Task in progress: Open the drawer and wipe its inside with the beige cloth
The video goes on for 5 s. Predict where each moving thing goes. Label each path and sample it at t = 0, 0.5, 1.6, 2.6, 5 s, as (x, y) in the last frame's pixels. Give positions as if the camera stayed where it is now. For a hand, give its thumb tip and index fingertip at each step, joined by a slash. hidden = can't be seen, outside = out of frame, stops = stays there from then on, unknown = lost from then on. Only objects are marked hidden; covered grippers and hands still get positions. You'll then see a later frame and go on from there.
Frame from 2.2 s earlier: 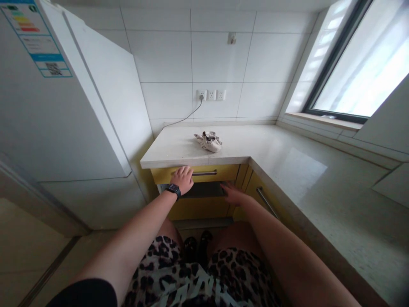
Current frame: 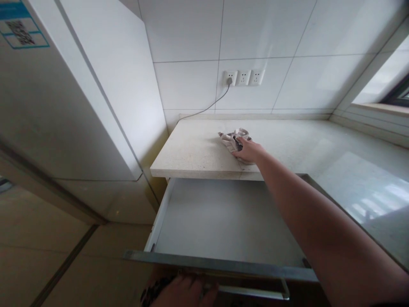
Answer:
beige patterned cloth: (235, 143) (229, 156) (214, 208) (218, 204) (215, 226)
right hand: (231, 154)/(237, 139) (242, 171)/(242, 153) (214, 198)/(213, 191) (216, 195)/(217, 190) (219, 201)/(220, 197)

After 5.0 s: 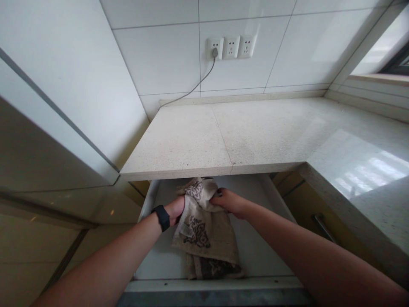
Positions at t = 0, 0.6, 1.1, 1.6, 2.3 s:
beige patterned cloth: (206, 229) (206, 216) (213, 216) (217, 216) (212, 219)
left hand: (202, 194)/(209, 203) (185, 178)/(197, 183) (196, 194)/(194, 183) (198, 215)/(203, 191) (206, 204)/(200, 194)
right hand: (208, 200)/(211, 194) (217, 202)/(211, 186) (216, 200)/(215, 198) (217, 189)/(209, 191) (208, 203)/(199, 193)

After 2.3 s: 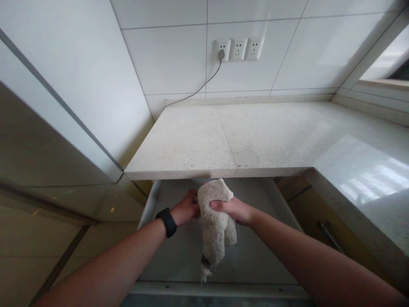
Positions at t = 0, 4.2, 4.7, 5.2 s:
beige patterned cloth: (215, 222) (186, 214) (209, 195) (223, 199)
left hand: (209, 206)/(203, 195) outside outside (224, 212)/(219, 192)
right hand: (213, 205)/(203, 194) (184, 232)/(175, 202) (205, 196)/(205, 179) unknown

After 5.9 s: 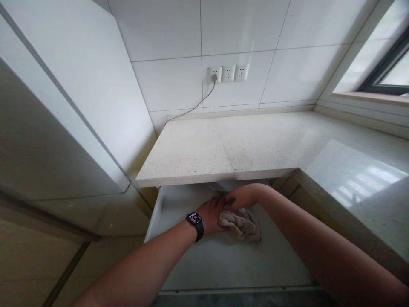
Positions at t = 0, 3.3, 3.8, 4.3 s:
beige patterned cloth: (238, 222) (214, 193) (233, 208) (255, 231)
left hand: (233, 233)/(229, 198) (211, 203)/(206, 189) (230, 228)/(226, 204) (241, 252)/(244, 220)
right hand: (232, 214)/(227, 211) (279, 238)/(262, 219) (279, 240)/(263, 222) (279, 242)/(268, 228)

